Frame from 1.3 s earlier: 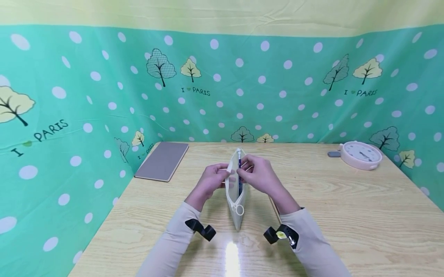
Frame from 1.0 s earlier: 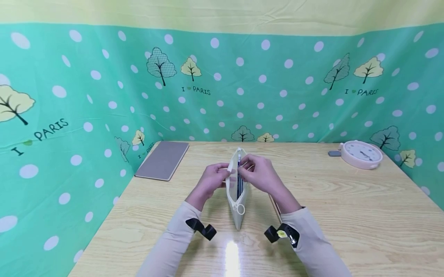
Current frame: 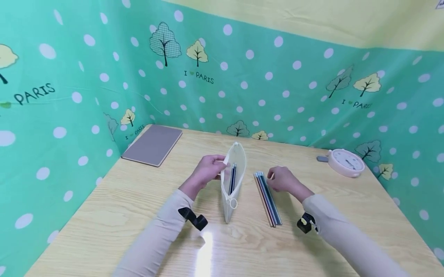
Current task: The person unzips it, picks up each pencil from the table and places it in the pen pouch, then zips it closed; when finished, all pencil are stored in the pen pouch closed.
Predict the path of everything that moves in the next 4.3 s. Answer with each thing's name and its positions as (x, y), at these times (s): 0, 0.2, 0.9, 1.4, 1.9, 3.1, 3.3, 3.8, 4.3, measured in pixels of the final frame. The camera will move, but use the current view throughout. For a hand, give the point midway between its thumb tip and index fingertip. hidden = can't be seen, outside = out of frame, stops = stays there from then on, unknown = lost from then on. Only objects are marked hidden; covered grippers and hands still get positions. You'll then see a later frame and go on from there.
light blue pencil: (272, 199) (272, 198) (279, 180) (280, 153) (279, 154) (258, 162) (254, 163) (251, 165) (248, 166)
right hand: (266, 183) (267, 186) (274, 166) (290, 139) (288, 139) (261, 147) (255, 150) (248, 159) (244, 163)

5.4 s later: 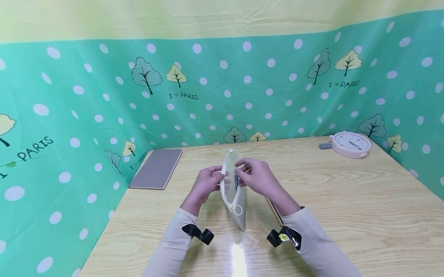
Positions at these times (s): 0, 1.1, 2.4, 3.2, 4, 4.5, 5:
black pencil: hidden (272, 198) (254, 161) (248, 164) (239, 168) (236, 171) (234, 174)
right hand: (233, 169) (266, 185) (259, 145) (252, 149) (240, 159) (235, 165) (232, 173)

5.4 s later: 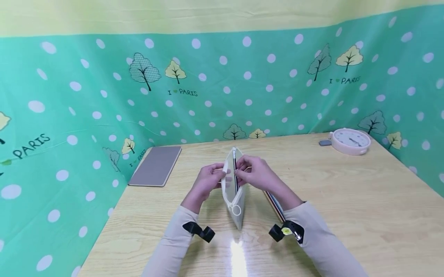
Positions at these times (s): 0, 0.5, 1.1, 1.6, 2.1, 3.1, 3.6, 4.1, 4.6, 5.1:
teal blue pencil: (270, 198) (270, 198) (267, 198) (269, 190) (258, 148) (236, 161) (233, 166) (233, 167) (234, 168) (232, 181)

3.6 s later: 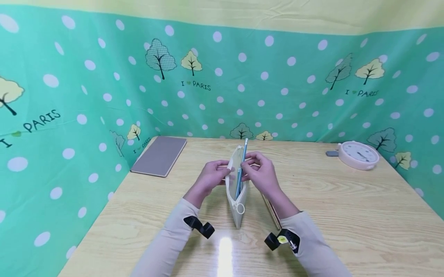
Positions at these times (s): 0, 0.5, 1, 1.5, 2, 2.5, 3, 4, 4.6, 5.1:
teal blue pencil: (241, 167) (241, 168) (241, 169) (238, 182) (238, 182) (238, 182) (238, 182) hidden hidden hidden
red pencil: (273, 210) (273, 210) (273, 210) (273, 210) (269, 201) (271, 192) (266, 164) (256, 162) (247, 168) (247, 169)
right hand: (240, 162) (239, 165) (241, 164) (257, 160) (261, 186) (263, 176) (270, 145) (263, 146) (250, 156) (250, 158)

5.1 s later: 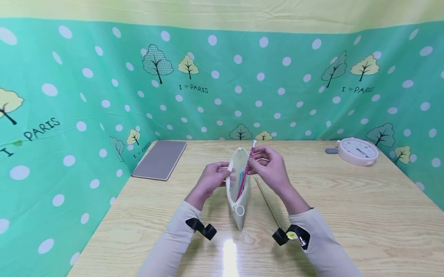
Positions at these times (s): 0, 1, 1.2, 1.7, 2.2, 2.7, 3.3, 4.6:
red pencil: (246, 169) (246, 172) (246, 172) (244, 174) (238, 184) (238, 184) (238, 184) hidden
gold pencil: (267, 203) (267, 203) (267, 203) (267, 203) (267, 203) (266, 202) (262, 164) (246, 163)
right hand: (248, 158) (245, 164) (244, 165) (242, 167) (251, 165) (257, 189) (261, 149) (247, 150)

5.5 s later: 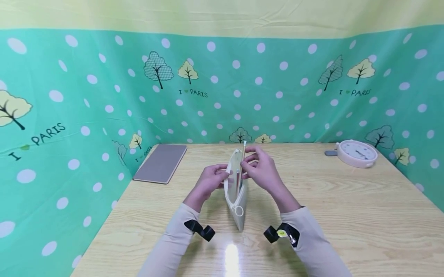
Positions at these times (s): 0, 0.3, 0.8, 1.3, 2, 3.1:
white zippered pen pouch: (237, 193) (237, 194) (237, 193) (237, 193) (241, 186) (256, 170)
left hand: (227, 170) (228, 171) (228, 170) (228, 170) (230, 170) (240, 174)
right hand: (240, 157) (241, 158) (240, 163) (236, 195) (236, 202) (239, 171)

